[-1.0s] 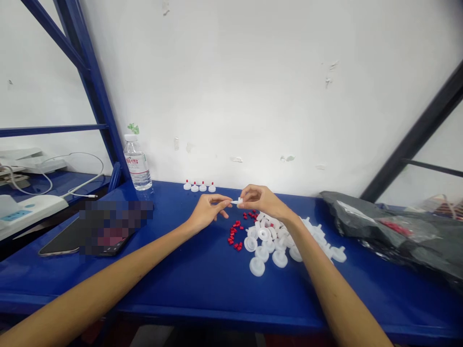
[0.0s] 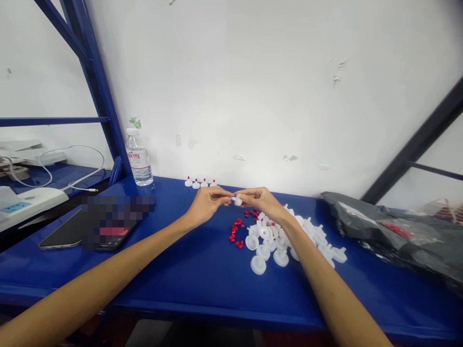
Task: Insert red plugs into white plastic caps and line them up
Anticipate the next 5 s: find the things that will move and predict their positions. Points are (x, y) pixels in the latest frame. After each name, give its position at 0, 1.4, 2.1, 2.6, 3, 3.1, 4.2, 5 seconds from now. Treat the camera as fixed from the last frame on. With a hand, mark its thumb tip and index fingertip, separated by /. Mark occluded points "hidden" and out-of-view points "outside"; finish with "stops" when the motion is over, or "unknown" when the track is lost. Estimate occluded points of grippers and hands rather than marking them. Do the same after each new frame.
white plastic cap: (237, 200) (240, 195) (236, 197) (233, 199) (232, 201) (232, 201) (234, 201) (225, 198)
left hand: (233, 199)/(236, 197) (234, 193)/(233, 199) (233, 192)/(237, 190) (234, 196)/(236, 196) (233, 193)/(237, 198) (232, 193)/(237, 197) (236, 199)/(233, 196) (226, 195)/(221, 192)
right hand: (240, 197)/(233, 194) (239, 200)/(238, 191) (240, 195)/(235, 190) (242, 188)/(238, 190) (234, 212)/(228, 195) (232, 212)/(228, 197) (230, 207)/(230, 198) (240, 196)/(242, 180)

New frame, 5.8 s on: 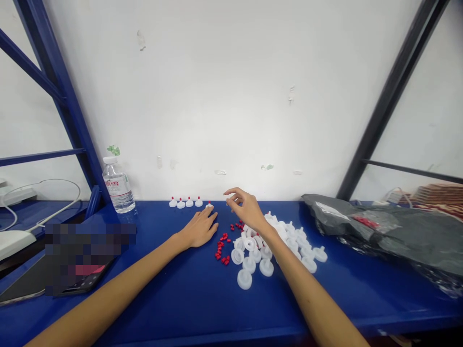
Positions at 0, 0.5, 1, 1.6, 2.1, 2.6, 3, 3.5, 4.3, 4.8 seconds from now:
white plastic cap: hidden hidden hidden (244, 223) (238, 211) (228, 209) (222, 215) (221, 216) (220, 218) (213, 223)
small red plug: hidden hidden hidden (224, 238) (221, 228) (215, 219) (212, 217) stops
left hand: (218, 224)/(218, 214) (217, 218)/(216, 210) (223, 232)/(228, 227) (225, 235)/(226, 239) (222, 227)/(223, 231) (217, 218)/(217, 220) (213, 214)/(215, 217) (215, 216)/(217, 217) (212, 217)/(217, 213) (213, 217)/(218, 221)
right hand: (229, 201)/(224, 196) (233, 198)/(228, 195) (241, 223)/(238, 218) (243, 224)/(243, 225) (237, 210)/(241, 212) (227, 211)/(225, 206) (220, 218)/(221, 212) (220, 219)/(221, 214) (220, 223)/(218, 216) (215, 228)/(212, 218)

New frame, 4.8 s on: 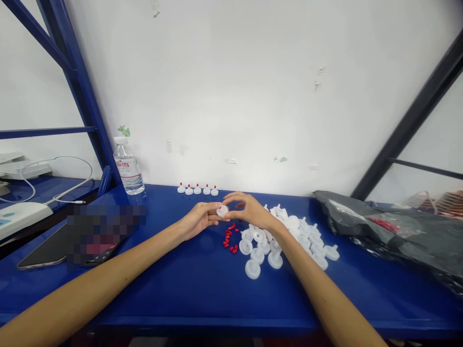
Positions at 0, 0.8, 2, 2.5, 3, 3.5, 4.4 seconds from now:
white plastic cap: (223, 211) (225, 207) (183, 194) hidden hidden hidden (181, 189)
small red plug: (223, 202) (223, 201) (179, 190) hidden hidden hidden hidden
left hand: (223, 205)/(227, 209) (218, 197)/(227, 202) (181, 193)/(181, 193) (189, 196)/(190, 200) (189, 198)/(191, 193) (187, 194)/(174, 179) (183, 194)/(179, 176)
right hand: (224, 216)/(221, 206) (225, 210)/(224, 204) (230, 205)/(226, 204) (231, 206)/(226, 204) (231, 207)/(226, 207) (233, 206)/(229, 207) (236, 205)/(232, 206)

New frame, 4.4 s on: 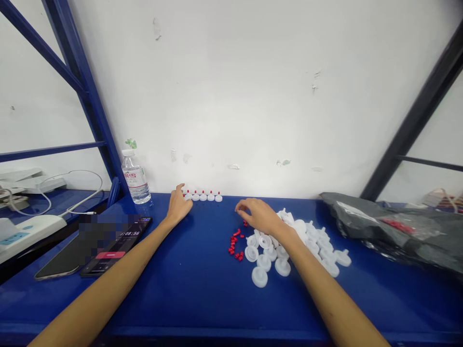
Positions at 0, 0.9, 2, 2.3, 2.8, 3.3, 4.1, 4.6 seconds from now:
white plastic cap: hidden (253, 233) (241, 221) (239, 221) (234, 214) (229, 217) stops
small red plug: hidden (238, 232) (231, 218) (232, 219) (227, 210) (225, 211) (225, 207) (227, 208)
left hand: (187, 201)/(183, 184) (237, 232)/(237, 233) (232, 215)/(233, 219) (233, 216)/(234, 221) (227, 206)/(237, 216) (227, 208)/(232, 215) (224, 202)/(231, 215) (230, 210)/(229, 210)
right hand: (240, 211)/(236, 212) (252, 236)/(251, 233) (237, 216)/(240, 216) (236, 216)/(239, 216) (235, 212)/(235, 209) (231, 220)/(227, 207) (230, 219)/(228, 213) (229, 219)/(229, 209)

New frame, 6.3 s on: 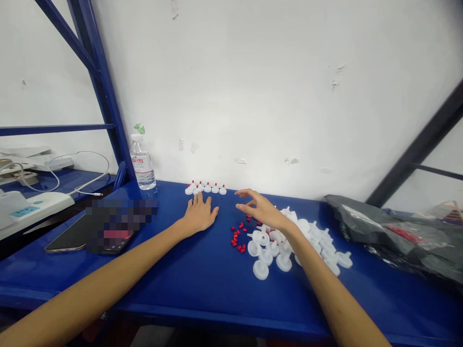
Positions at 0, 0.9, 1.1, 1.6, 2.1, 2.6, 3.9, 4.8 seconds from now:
white plastic cap: hidden (267, 227) (266, 227) (259, 220) (246, 215) (244, 212) (241, 202) (233, 205)
small red plug: hidden (236, 228) (236, 225) (237, 212) (237, 211) (237, 209) (233, 202) (229, 201)
left hand: (218, 207)/(209, 198) (235, 226)/(235, 227) (235, 223)/(235, 226) (237, 212)/(236, 214) (235, 204)/(235, 211) (237, 206)/(238, 209) (230, 198)/(232, 200) (232, 198)/(235, 203)
right hand: (238, 206)/(236, 195) (263, 239)/(258, 232) (261, 239)/(260, 235) (255, 217)/(253, 218) (246, 211)/(242, 211) (245, 209)/(241, 207) (239, 205)/(236, 195) (233, 209)/(231, 199)

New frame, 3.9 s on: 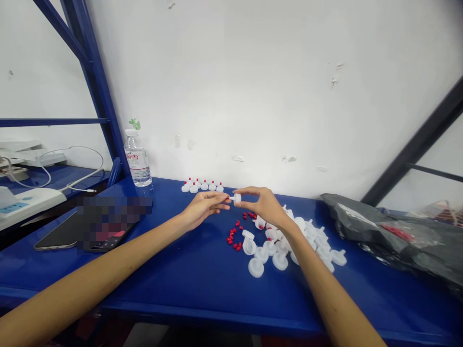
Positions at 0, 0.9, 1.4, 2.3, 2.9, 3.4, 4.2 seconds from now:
white plastic cap: (237, 200) (228, 203) (231, 200) (206, 197) (203, 192) stops
small red plug: (229, 200) (224, 199) (229, 195) (205, 192) (204, 187) stops
left hand: (226, 195)/(228, 198) (228, 196)/(232, 201) (223, 187)/(232, 199) (205, 196)/(202, 191) (217, 210)/(212, 203) (214, 207)/(209, 199) (236, 230)/(234, 232)
right hand: (235, 203)/(233, 193) (229, 207)/(227, 196) (230, 203)/(229, 197) (235, 203)/(233, 185) (236, 201)/(234, 187) (238, 199)/(233, 192) (247, 232)/(245, 228)

